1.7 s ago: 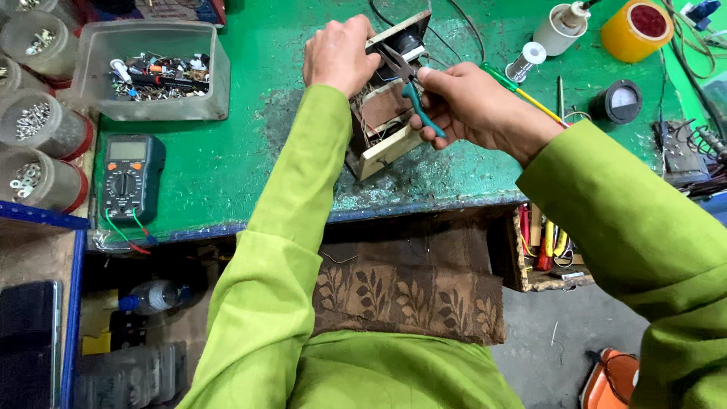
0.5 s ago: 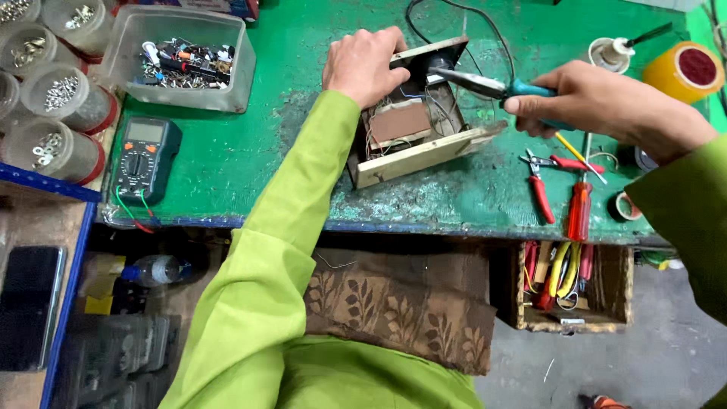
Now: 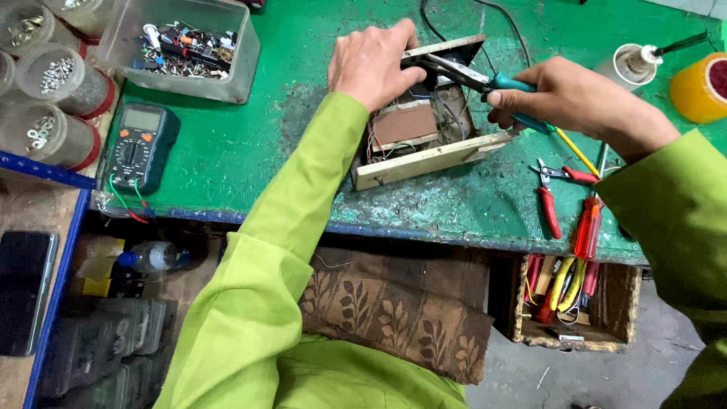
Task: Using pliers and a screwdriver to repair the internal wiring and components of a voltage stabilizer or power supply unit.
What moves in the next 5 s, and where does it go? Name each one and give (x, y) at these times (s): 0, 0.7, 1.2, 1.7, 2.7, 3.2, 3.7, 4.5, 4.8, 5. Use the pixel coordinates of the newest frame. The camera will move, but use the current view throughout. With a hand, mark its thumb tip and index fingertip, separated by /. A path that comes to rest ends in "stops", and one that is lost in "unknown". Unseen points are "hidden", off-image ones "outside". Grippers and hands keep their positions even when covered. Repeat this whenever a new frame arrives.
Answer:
teal-handled long-nose pliers: (495, 84) (489, 86) (491, 77) (485, 81) (474, 72) (484, 77) (475, 77) (465, 90) (574, 177) (596, 224)
left hand: (424, 71)/(405, 48) (425, 65)/(405, 48) (421, 68)/(406, 49) (429, 65)/(405, 49) (425, 63)/(404, 47) (422, 67)/(405, 43) (421, 66)/(403, 44) (418, 66)/(407, 45) (410, 60)/(406, 44) (415, 58)/(405, 44)
right hand: (486, 100)/(504, 127) (481, 99)/(493, 126) (482, 92)/(498, 118) (476, 91)/(496, 124) (466, 89)/(524, 107) (481, 94)/(527, 106) (470, 91)/(523, 103) (492, 124)/(502, 116) (562, 187)/(589, 229) (582, 229)/(597, 260)

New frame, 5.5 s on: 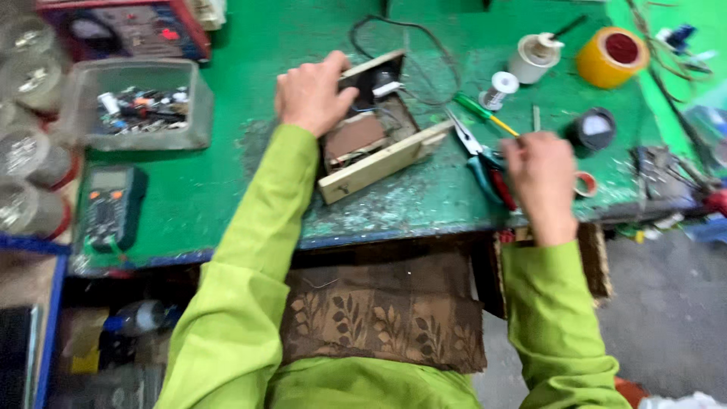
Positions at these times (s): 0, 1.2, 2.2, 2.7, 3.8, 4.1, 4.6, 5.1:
green and yellow screwdriver: (495, 120) (388, 128) (380, 136) (380, 136) (382, 131) (380, 132) (382, 126) (378, 131)
left hand: (355, 89)/(343, 71) (364, 86)/(344, 71) (359, 87)/(340, 72) (356, 88)/(341, 73) (361, 97)/(342, 73) (353, 96)/(340, 72) (366, 100)/(341, 73) (349, 97)/(339, 76)
right hand: (499, 144)/(513, 153) (367, 110)/(374, 108) (373, 123)/(371, 119) (369, 122)/(366, 118) (366, 116)/(368, 115) (364, 117)/(368, 121) (367, 112)/(371, 111) (360, 117)/(365, 119)

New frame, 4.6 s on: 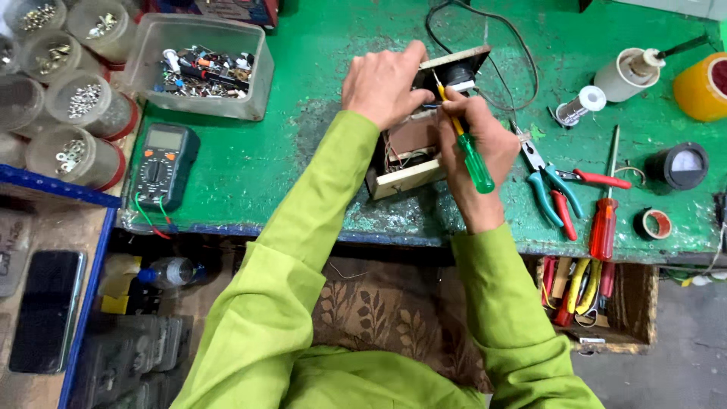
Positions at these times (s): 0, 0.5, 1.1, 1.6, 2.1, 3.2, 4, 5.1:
green and yellow screwdriver: (461, 133) (457, 138) (457, 135) (462, 135) (468, 133) (459, 130) (467, 131) (473, 122)
left hand: (434, 94)/(414, 61) (416, 88)/(411, 64) (429, 92)/(412, 63) (429, 91)/(413, 63) (433, 93)/(413, 63) (431, 84)/(413, 62) (439, 86)/(412, 61) (443, 80)/(412, 62)
right hand: (442, 112)/(447, 111) (433, 117)/(439, 120) (437, 110)/(443, 114) (442, 112)/(446, 115) (440, 111)/(446, 114) (442, 107)/(448, 111) (442, 107)/(450, 112) (449, 97)/(459, 101)

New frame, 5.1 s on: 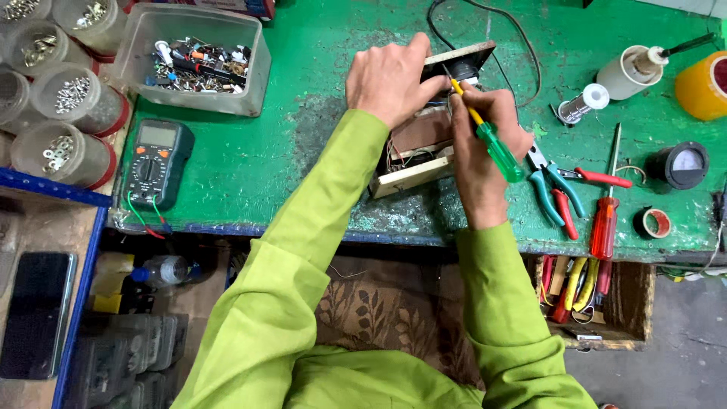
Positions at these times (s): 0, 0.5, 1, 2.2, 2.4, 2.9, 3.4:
green and yellow screwdriver: (479, 123) (478, 121) (471, 129) (473, 130) (469, 125) (470, 139) (503, 118)
left hand: (447, 78)/(415, 58) (445, 75)/(415, 60) (444, 77)/(415, 58) (445, 83)/(417, 55) (437, 80)/(415, 58) (432, 87)/(419, 60) (443, 84)/(415, 57)
right hand: (456, 96)/(466, 100) (446, 99)/(455, 105) (448, 100)/(459, 106) (451, 105)/(459, 109) (447, 103)/(454, 110) (446, 116)/(455, 117) (493, 102)/(490, 103)

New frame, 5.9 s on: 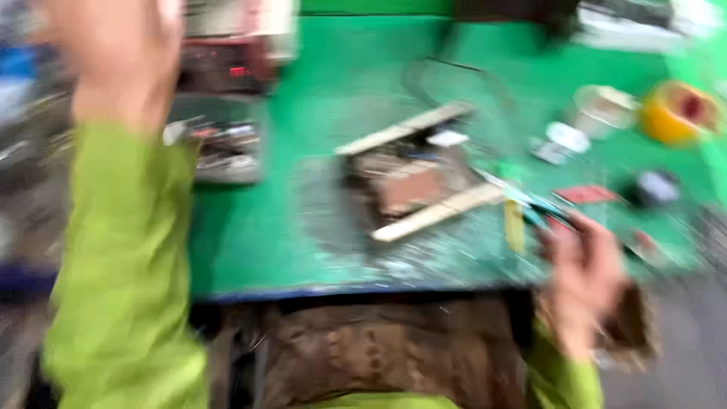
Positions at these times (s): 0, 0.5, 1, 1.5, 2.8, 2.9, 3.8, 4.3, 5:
green and yellow screwdriver: (513, 210) (513, 210) (513, 210) (513, 210) (467, 174) (464, 174) (462, 175) (463, 173) (461, 180)
small translucent plastic box: hidden (598, 180) outside hidden hidden hidden hidden hidden hidden
right hand: (555, 226)/(569, 211) (599, 219)/(610, 180) outside (651, 216)/(643, 208) (436, 149)/(439, 150) (434, 146)/(437, 150) (425, 147)/(427, 152) (433, 146)/(434, 147) (425, 151)/(428, 150)

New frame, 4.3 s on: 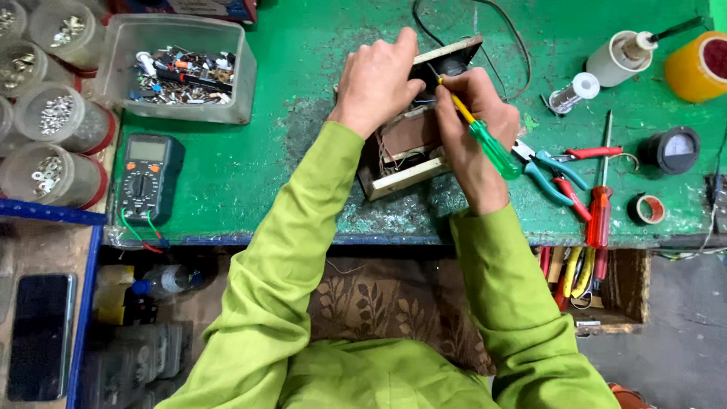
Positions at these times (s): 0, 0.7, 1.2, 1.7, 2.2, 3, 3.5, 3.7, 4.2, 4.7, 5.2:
green and yellow screwdriver: (471, 122) (467, 129) (465, 124) (470, 127) (467, 124) (479, 118) (494, 117) (497, 121) (470, 131) (459, 122) (471, 141)
left hand: (417, 82)/(401, 52) (422, 82)/(401, 50) (422, 81)/(403, 50) (404, 73)/(403, 49) (413, 71)/(404, 46) (404, 64)/(404, 50) (401, 71)/(404, 52) (410, 81)/(406, 53) (385, 83)/(384, 60) (389, 78)/(385, 59) (391, 78)/(383, 60)
right hand: (441, 89)/(442, 91) (432, 94)/(436, 93) (434, 89)/(436, 87) (436, 91)/(439, 88) (438, 92)/(443, 88) (440, 89)/(444, 90) (452, 85)/(456, 89) (451, 89)/(454, 93) (426, 96)/(431, 94) (418, 92)/(422, 86) (427, 94)/(431, 97)

